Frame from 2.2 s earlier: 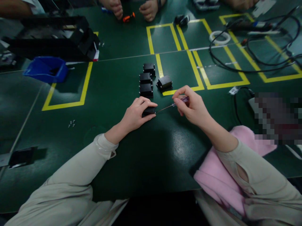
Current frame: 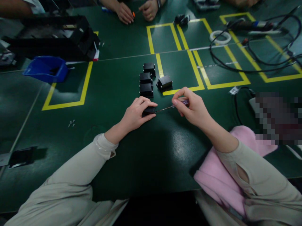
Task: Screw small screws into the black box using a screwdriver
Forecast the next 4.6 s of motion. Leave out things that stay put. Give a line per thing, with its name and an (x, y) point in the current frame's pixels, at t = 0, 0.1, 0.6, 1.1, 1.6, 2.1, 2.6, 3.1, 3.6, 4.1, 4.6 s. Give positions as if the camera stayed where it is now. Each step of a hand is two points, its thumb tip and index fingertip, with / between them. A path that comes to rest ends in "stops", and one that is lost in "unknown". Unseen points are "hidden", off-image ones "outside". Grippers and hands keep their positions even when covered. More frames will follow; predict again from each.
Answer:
purple-handled screwdriver: (174, 106) (173, 105) (173, 106) (174, 105) (174, 105) (176, 105) (173, 106) (163, 97) (165, 100) stops
left hand: (154, 114)/(156, 106) (154, 114)/(156, 106) (154, 114)/(156, 106) (154, 114)/(156, 106) (155, 115)/(158, 106) (157, 116)/(161, 105) (155, 116)/(160, 105) (155, 116)/(159, 105) (155, 117)/(157, 102) (155, 115)/(155, 112) (155, 115)/(155, 112)
right hand: (171, 102)/(175, 102) (172, 102)/(175, 100) (171, 100)/(178, 104) (172, 100)/(177, 103) (173, 100)/(175, 100) (175, 98)/(176, 99) (172, 103)/(170, 101) (154, 96)/(156, 97) (164, 100)/(157, 96) (159, 101)/(155, 97) (161, 102)/(156, 98)

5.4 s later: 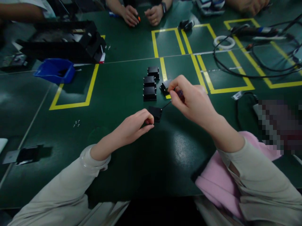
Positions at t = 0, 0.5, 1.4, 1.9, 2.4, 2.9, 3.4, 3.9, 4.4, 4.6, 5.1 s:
purple-handled screwdriver: (173, 100) (175, 97) (174, 99) (175, 99) (174, 100) (172, 101) (170, 102) (162, 99) (163, 96) (164, 98) (166, 102)
left hand: (151, 126)/(151, 125) (87, 141)/(84, 140) (28, 151)/(23, 153) (28, 153)/(24, 154) (28, 152)/(23, 152) (101, 121)/(98, 110) (162, 121)/(163, 107) (162, 120)/(162, 108) (162, 121)/(161, 108) (166, 122)/(159, 108) (158, 119)/(160, 105)
right hand: (171, 94)/(166, 91) (175, 91)/(174, 92) (173, 93)/(173, 95) (173, 92)/(173, 94) (173, 93)/(170, 92) (170, 95)/(167, 94) (170, 95)/(166, 93) (153, 91)/(156, 91) (161, 94)/(158, 90) (159, 94)/(160, 92) (162, 96)/(161, 95)

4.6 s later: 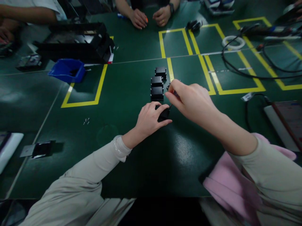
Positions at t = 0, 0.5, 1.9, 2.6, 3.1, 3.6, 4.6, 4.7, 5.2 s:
purple-handled screwdriver: (173, 97) (175, 102) (186, 103) (188, 107) (187, 109) (185, 107) (186, 109) stops
left hand: (173, 121)/(166, 108) (165, 118)/(168, 105) (169, 119)/(168, 108) (168, 118)/(168, 109) (169, 118)/(164, 105) (166, 114)/(163, 102) (167, 118)/(166, 107) stops
right hand: (169, 94)/(169, 92) (171, 95)/(170, 95) (185, 94)/(187, 97) (188, 96)/(189, 102) (187, 100)/(187, 102) (184, 101)/(186, 103) (184, 101)/(186, 102) (184, 102)/(186, 104) (183, 104)/(186, 108)

